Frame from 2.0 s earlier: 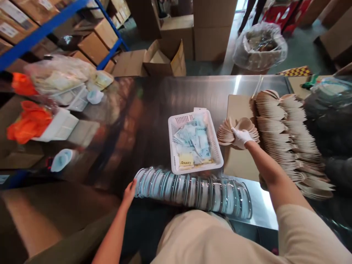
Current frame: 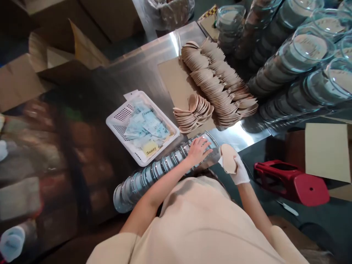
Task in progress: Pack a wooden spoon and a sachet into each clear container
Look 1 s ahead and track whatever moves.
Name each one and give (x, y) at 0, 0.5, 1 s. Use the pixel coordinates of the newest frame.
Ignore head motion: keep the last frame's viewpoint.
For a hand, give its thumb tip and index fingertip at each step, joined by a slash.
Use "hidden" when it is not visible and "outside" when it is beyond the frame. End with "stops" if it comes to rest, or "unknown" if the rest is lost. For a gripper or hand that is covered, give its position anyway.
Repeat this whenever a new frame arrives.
beige oval spoon-shaped piece: (228, 158) (229, 158) (218, 151)
right hand: (232, 156)/(229, 150) (229, 159)/(237, 152) (220, 153)/(219, 146)

